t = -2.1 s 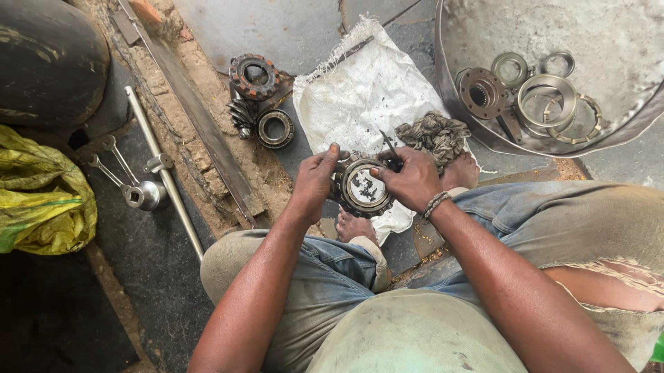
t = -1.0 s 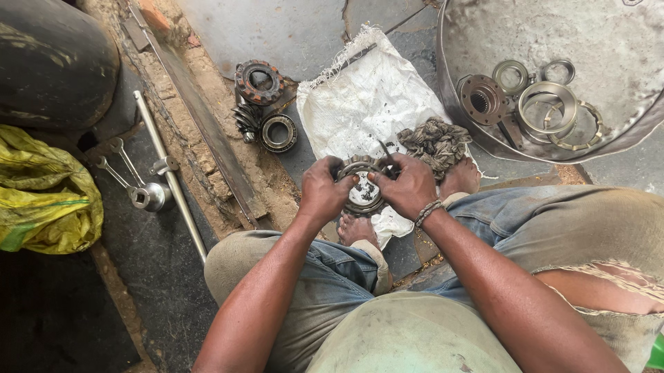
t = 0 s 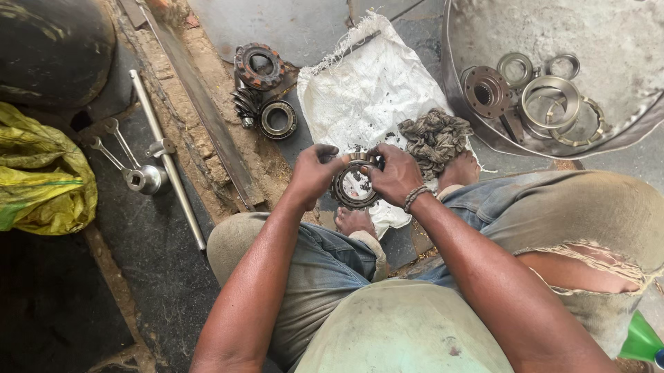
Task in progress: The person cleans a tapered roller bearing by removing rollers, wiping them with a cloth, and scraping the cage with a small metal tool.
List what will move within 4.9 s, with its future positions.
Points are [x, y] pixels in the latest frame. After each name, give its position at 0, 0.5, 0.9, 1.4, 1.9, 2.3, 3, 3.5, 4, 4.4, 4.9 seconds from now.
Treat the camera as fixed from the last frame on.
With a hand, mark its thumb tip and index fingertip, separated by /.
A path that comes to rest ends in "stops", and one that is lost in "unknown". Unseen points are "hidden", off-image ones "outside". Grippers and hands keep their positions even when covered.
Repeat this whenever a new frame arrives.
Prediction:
large tapered roller bearing: [356, 181] [354, 183] [345, 179] [348, 174] [355, 182] [351, 176] [328, 170] [322, 175] [321, 179] [319, 186] [326, 191]
thin flat metal scraper blade: hidden hidden [373, 145] [373, 150] [374, 143] [375, 138] [383, 139] [382, 145] [372, 152] [346, 160] [340, 155]
left hand: [348, 160]/[336, 151] [342, 179]/[331, 159] [337, 178]/[323, 162] [342, 166]/[332, 155] [353, 172]/[344, 158] [346, 175]/[339, 151] [274, 140]/[323, 139] [280, 154]/[315, 142] [285, 156]/[316, 147] [283, 154]/[312, 149] [297, 159]/[328, 156]
right hand: [364, 170]/[371, 162] [358, 172]/[369, 165] [355, 164]/[367, 159] [358, 163]/[373, 159] [361, 168]/[371, 160] [359, 164]/[371, 154] [350, 161]/[357, 154] [344, 163]/[356, 162] [353, 166]/[366, 166] [360, 171]/[354, 159] [368, 177]/[349, 156]

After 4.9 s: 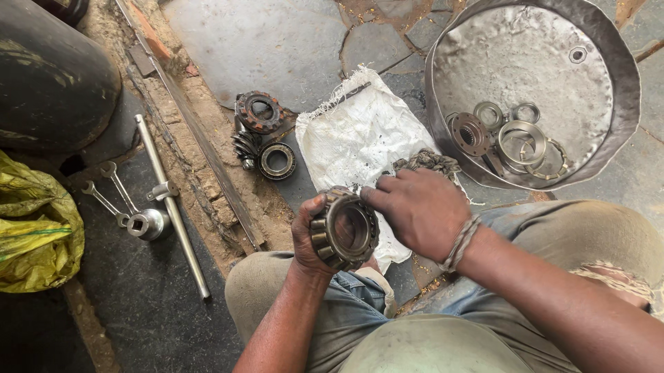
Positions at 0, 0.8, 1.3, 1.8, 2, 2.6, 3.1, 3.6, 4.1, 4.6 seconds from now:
large tapered roller bearing: [344, 228] [345, 229] [347, 229] [339, 224] [343, 227] [325, 219] [336, 223] [337, 223] [339, 223] [345, 227]
thin flat metal scraper blade: [359, 193] [362, 205] [357, 209] [347, 215] [355, 214] [333, 209] [360, 203] [354, 206] stops
left hand: [316, 198]/[345, 194] [316, 198]/[349, 193] [322, 197]/[350, 194] [318, 194]/[339, 192] [327, 198]/[345, 193] [303, 191]/[324, 189] [306, 194]/[336, 188] [314, 199]/[335, 187] [325, 203]/[334, 182] [322, 196]/[349, 196]
right hand: [388, 212]/[368, 193] [396, 223]/[372, 198] [389, 227]/[361, 199] [356, 227]/[348, 221] [382, 225]/[365, 223] [338, 221]/[330, 214] [369, 212]/[366, 206] [362, 211]/[363, 207] [362, 210]/[361, 208] [362, 212]/[355, 227]

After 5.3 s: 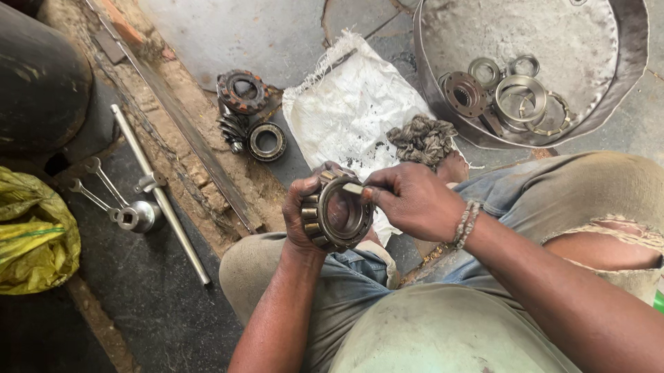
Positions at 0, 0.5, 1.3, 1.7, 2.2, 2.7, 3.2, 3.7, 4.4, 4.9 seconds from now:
large tapered roller bearing: [337, 210] [332, 209] [336, 209] [338, 213] [322, 207] [330, 213] [328, 216] [334, 217] [337, 229] [342, 232]
thin flat metal scraper blade: [358, 190] [380, 202] [365, 205] [370, 199] [377, 191] [360, 200] [340, 211] hidden hidden hidden
left hand: [308, 180]/[339, 173] [306, 181]/[328, 167] [324, 191]/[329, 171] [328, 187]/[329, 177] [293, 175]/[313, 169] [293, 165]/[329, 171] [292, 163]/[332, 175] [297, 163]/[334, 172] [305, 173]/[343, 185] [313, 176]/[349, 186]
right hand: [369, 194]/[367, 198] [389, 207]/[389, 202] [375, 209]/[372, 205] [371, 213]/[369, 212] [397, 201]/[383, 191] [413, 237]/[385, 213] [352, 224]/[353, 212] [402, 237]/[387, 226] [399, 264]/[389, 254] [400, 253]/[392, 248]

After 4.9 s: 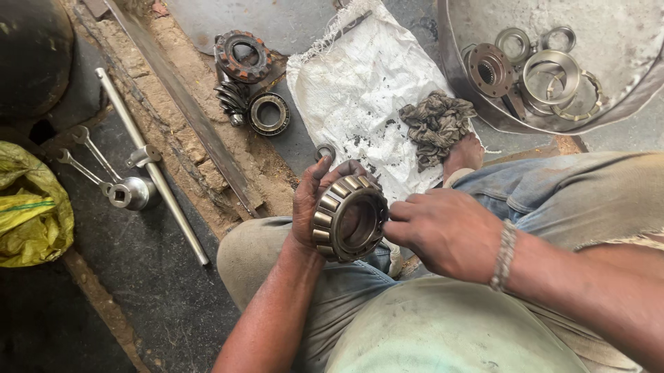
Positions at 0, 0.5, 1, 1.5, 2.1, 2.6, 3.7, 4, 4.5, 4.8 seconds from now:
large tapered roller bearing: [350, 218] [346, 215] [344, 210] [341, 207] [339, 206] [338, 204] [349, 183] [356, 185] [332, 186] [322, 200]
thin flat metal scraper blade: hidden hidden hidden [399, 206] [385, 184] [380, 189] [394, 173] [400, 174] hidden hidden
left hand: [321, 156]/[359, 169] [320, 156]/[353, 166] [311, 157]/[346, 165] [303, 155]/[339, 159] [301, 153]/[335, 161] [303, 159]/[329, 160] [308, 160]/[341, 149] [321, 153]/[356, 147] [287, 155]/[328, 149] [278, 162]/[314, 160]
right hand: [411, 242]/[402, 237] [403, 237]/[392, 234] [397, 224]/[396, 215] [417, 217]/[404, 211] [369, 201]/[371, 200] [367, 207]/[364, 210] [376, 182]/[374, 204] [378, 186]/[376, 197] [384, 179]/[377, 204] [403, 168]/[408, 163]

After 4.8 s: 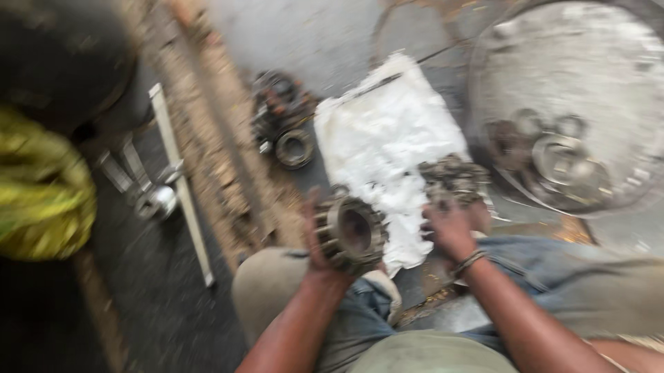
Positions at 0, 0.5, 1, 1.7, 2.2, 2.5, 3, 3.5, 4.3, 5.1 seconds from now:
large tapered roller bearing: [350, 233] [358, 236] [338, 233] [335, 204] [334, 202] [331, 205] [335, 196] [324, 204] [325, 226] [327, 241]
longer open-ended steel wrench: [133, 163] [133, 163] [133, 163] [114, 143] [127, 146] [127, 149] [128, 110] [121, 33] [334, 216] [376, 200]
left hand: [313, 189]/[348, 194] [313, 192]/[346, 200] [301, 204]/[331, 206] [294, 193]/[319, 187] [294, 192]/[318, 186] [294, 190]/[319, 184] [287, 189]/[312, 182] [283, 191]/[308, 182] [283, 187]/[313, 186] [285, 201]/[315, 201]
right hand: [425, 208]/[430, 203] [418, 204]/[430, 189] [262, 134]/[249, 126] [167, 175]/[173, 180] [176, 141]/[181, 142] [168, 144]/[179, 149] [173, 108]/[182, 108] [242, 67]/[235, 55] [439, 222]/[425, 209] [493, 222]/[474, 213]

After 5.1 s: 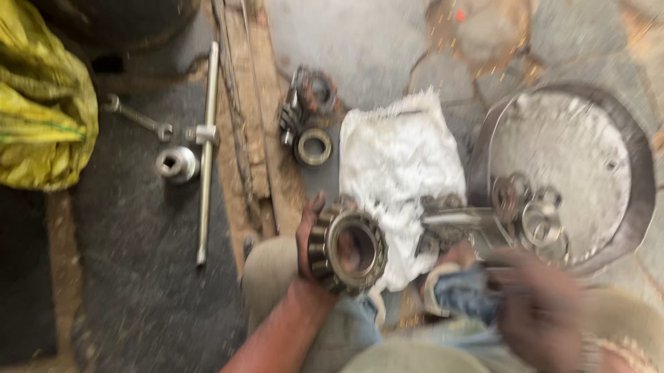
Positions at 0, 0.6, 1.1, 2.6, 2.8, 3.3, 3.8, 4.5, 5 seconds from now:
longer open-ended steel wrench: [467, 220] [468, 264] hidden hidden [445, 245] [402, 230] [407, 225] [417, 225] [410, 234]
left hand: [313, 199]/[347, 207] [311, 202]/[343, 209] [309, 203]/[341, 208] [311, 206]/[338, 209] [314, 202]/[342, 207] [323, 204]/[353, 214] [328, 205]/[352, 214] [308, 207]/[360, 213] [306, 211]/[351, 211]
right hand: [507, 269]/[490, 258] [429, 295]/[421, 288] [458, 299]/[449, 289] [491, 290]/[483, 285] [445, 272]/[444, 277] [380, 273]/[380, 258] [380, 269]/[383, 255] [387, 266]/[392, 255] [385, 259]/[384, 263]

